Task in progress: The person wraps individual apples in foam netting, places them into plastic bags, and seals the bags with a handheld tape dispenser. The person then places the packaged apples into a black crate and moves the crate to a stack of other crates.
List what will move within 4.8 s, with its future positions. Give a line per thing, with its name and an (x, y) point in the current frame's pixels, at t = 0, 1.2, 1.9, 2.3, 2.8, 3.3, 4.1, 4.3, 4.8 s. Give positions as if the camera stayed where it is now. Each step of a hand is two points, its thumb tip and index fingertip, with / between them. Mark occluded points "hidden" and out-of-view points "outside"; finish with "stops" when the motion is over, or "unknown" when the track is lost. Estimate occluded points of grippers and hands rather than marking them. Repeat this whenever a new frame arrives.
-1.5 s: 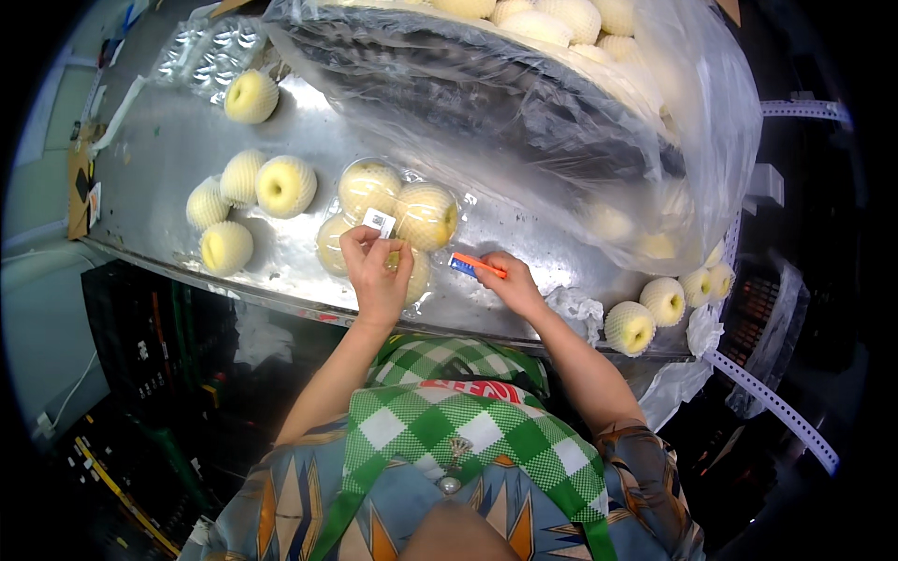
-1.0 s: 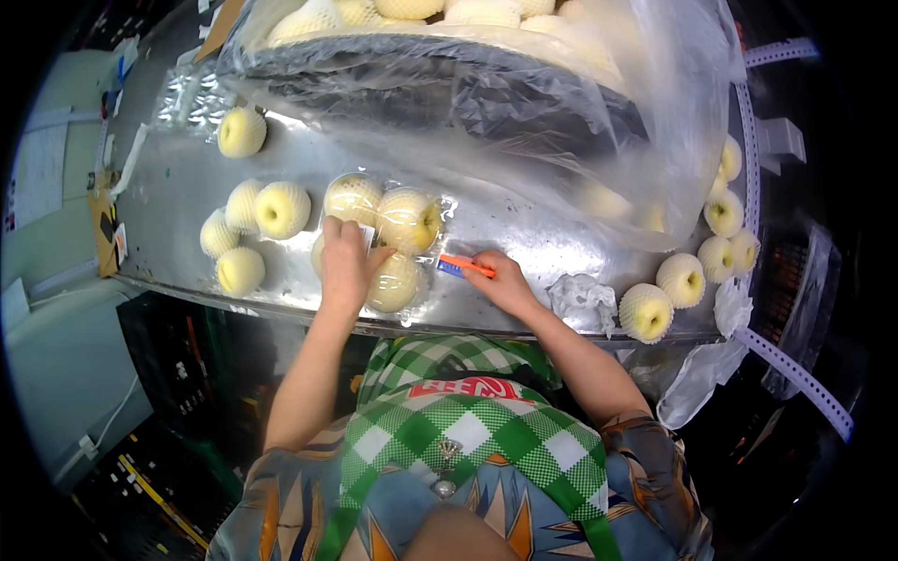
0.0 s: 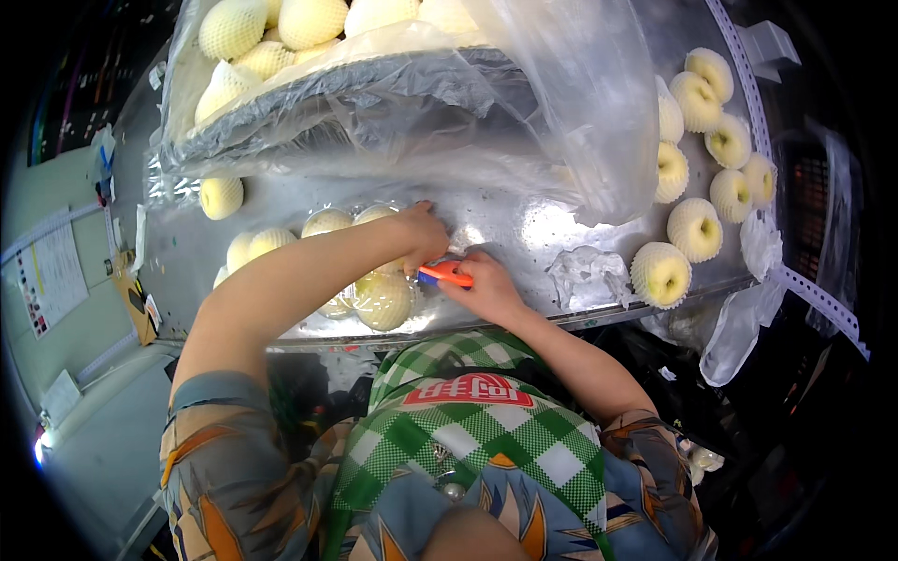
clear plastic pack of four apples: (361, 264) (349, 302) (355, 262) (353, 264) (339, 270) (339, 270) (347, 262) (350, 260) (340, 269)
orange tape dispenser: (446, 275) (396, 281) (495, 254) (473, 280) (451, 318) (481, 272) (457, 270) (451, 276) (430, 280)
left hand: (403, 275)/(412, 265) (351, 308)/(353, 306) (351, 211)/(349, 205) (340, 203)/(338, 189) (419, 343)/(423, 329) (377, 289)/(370, 287) (393, 270)/(410, 254) (391, 269)/(402, 252) (374, 288)/(381, 282)
right hand: (443, 286)/(458, 276) (401, 285)/(408, 265) (488, 268)/(506, 258) (470, 301)/(485, 289) (453, 344)/(468, 322) (483, 284)/(495, 274) (456, 284)/(466, 269) (450, 291)/(459, 274) (431, 301)/(440, 282)

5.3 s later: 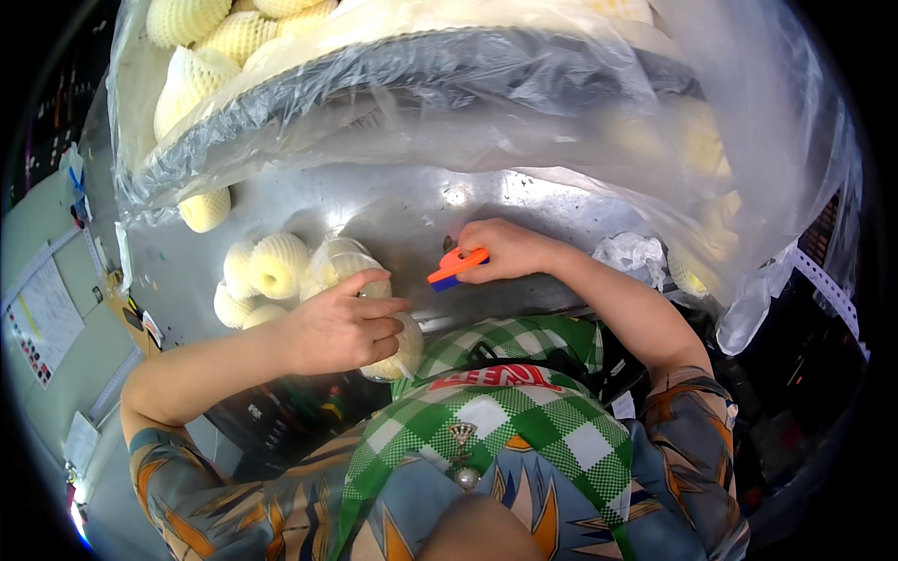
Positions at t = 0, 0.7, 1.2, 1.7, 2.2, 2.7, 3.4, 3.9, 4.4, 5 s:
clear plastic pack of four apples: (359, 306) (377, 328) (409, 294) (411, 285) (513, 340) (680, 494) (696, 407) (698, 402) hidden hidden
orange tape dispenser: (457, 265) (413, 269) (559, 212) (569, 212) stops
left hand: (375, 343)/(379, 341) (393, 344)/(390, 342) (466, 278)/(470, 273) (366, 324)/(374, 306) (415, 312)/(439, 281) (687, 481)/(719, 432) (684, 405)/(680, 362) (635, 381)/(638, 349) (327, 188)/(339, 169) (194, 167)/(184, 166)
right hand: (462, 281)/(468, 263) (410, 302)/(418, 278) (546, 235)/(565, 203) (405, 229)/(426, 216) (550, 343)/(537, 286) (668, 518)/(697, 486) (697, 414)/(708, 389) (703, 416)/(717, 404) (733, 331)/(744, 316) (709, 307)/(717, 287)

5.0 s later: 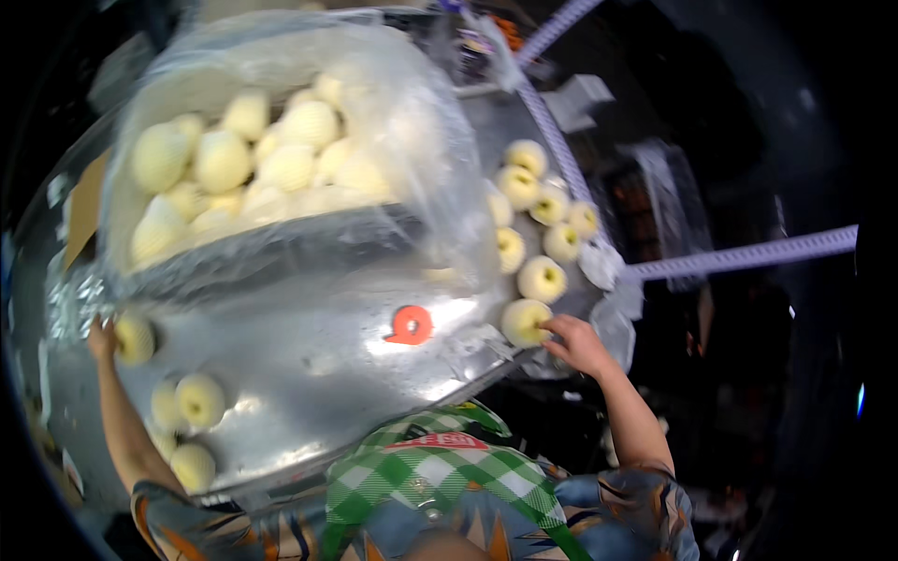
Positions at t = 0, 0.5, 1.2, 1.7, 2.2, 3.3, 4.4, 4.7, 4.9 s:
clear plastic clamshell with label: hidden (85, 299) (217, 422) (298, 391) (299, 381) (320, 393) (284, 374) (287, 375) (285, 384)
apple in foam net: (549, 205) (549, 205) (549, 205) (560, 205) (491, 364) (425, 393) (351, 418) stops
left hand: (114, 313)/(104, 309) (68, 310)/(67, 318) (271, 479)/(264, 471) (381, 449)/(376, 431) (393, 450)/(374, 423) (300, 426)/(267, 423) (256, 394)/(243, 390) (293, 406)/(273, 400) (318, 420)/(303, 409)
right hand: (551, 350)/(550, 334) (552, 353)/(552, 338) (547, 218)/(570, 191) (554, 209)/(561, 183) (518, 359)/(473, 318) (449, 398)/(415, 346) (354, 432)/(353, 379) (362, 434)/(345, 382) (365, 438)/(340, 393)

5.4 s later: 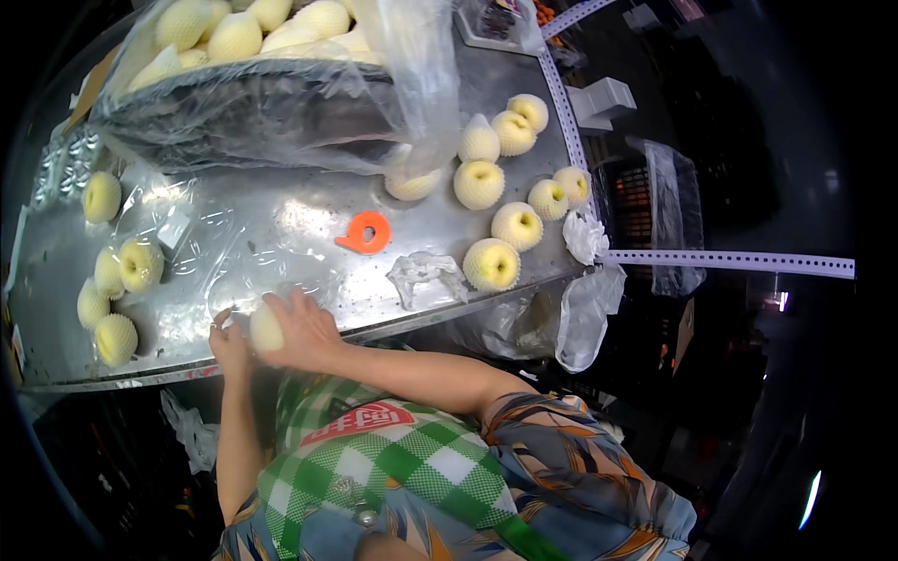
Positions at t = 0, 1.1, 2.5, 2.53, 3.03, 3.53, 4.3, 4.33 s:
apple in foam net: (411, 174) (408, 179) (219, 302) (218, 302) (227, 293) stops
apple in foam net: (478, 142) (478, 142) (478, 142) (478, 142) (474, 141) (485, 123) (242, 242) (243, 243)
left hand: (233, 323)/(228, 309) (294, 342)/(263, 306) (183, 316)/(203, 301) (182, 314)/(202, 301) (185, 329)/(194, 319) (192, 346)/(192, 335) (253, 318)/(225, 286) (253, 318)/(226, 286)
right hand: (270, 356)/(271, 295) (402, 199)/(412, 162) (232, 333)/(212, 279) (230, 333)/(213, 278) (470, 143)/(500, 128) (470, 137)/(499, 116) (242, 274)/(251, 217) (242, 274)/(251, 217)

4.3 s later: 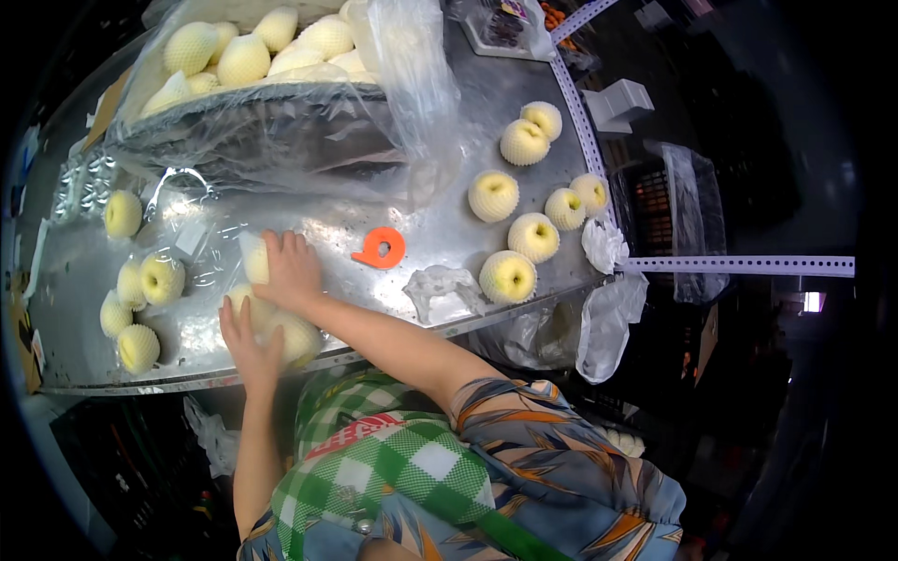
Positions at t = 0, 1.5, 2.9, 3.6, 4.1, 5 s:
clear plastic clamshell with label: (241, 280) (237, 282) (237, 282) (256, 293) (259, 296) (261, 298)
apple in foam net: (261, 258) (239, 263) stops
apple in foam net: (565, 209) (351, 321) (271, 291) stops
left hand: (272, 330)/(245, 299) (338, 351)/(309, 304) (188, 317)/(201, 306) (227, 284)/(226, 275) (303, 311)/(280, 254) (295, 297)/(262, 248)
right hand: (261, 288)/(269, 233) (380, 320)/(362, 275) (371, 275)/(375, 266) (356, 250)/(343, 273) (344, 256)/(339, 266) (311, 314)/(313, 318)

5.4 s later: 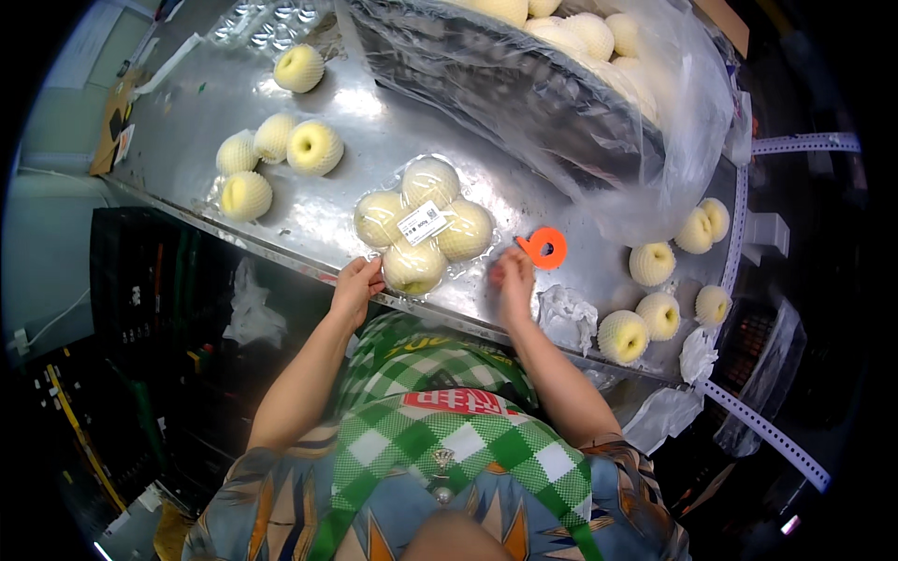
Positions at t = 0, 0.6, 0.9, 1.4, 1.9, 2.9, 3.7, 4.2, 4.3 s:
clear plastic clamshell with label: (422, 227) (424, 227) (425, 225) (427, 224) (569, 498) (528, 519) (544, 536) hidden hidden
apple in foam net: (413, 265) (413, 265) (412, 262) (422, 273) (550, 541) hidden hidden hidden hidden
apple in foam net: (380, 219) (380, 219) (378, 209) (413, 240) (583, 530) hidden hidden hidden hidden
apple in foam net: (429, 184) (429, 184) (428, 178) (469, 203) (634, 524) hidden hidden hidden hidden
apple in foam net: (463, 230) (463, 230) (457, 224) (507, 254) (620, 544) hidden hidden hidden hidden
left hand: (378, 260)/(380, 260) (385, 254)/(380, 262) (363, 249)/(364, 247) (396, 178)/(404, 186) (554, 488)/(587, 450) (544, 424)/(549, 409) (450, 295)/(460, 286) (414, 247)/(421, 242) (411, 237)/(420, 234)
right hand: (504, 253)/(506, 250) (467, 199)/(480, 208) (509, 206)/(504, 213) (441, 259)/(446, 252) (562, 548)/(583, 511) (531, 538)/(549, 519) (627, 434)/(641, 417) (726, 172)/(731, 152) (742, 143)/(746, 119)

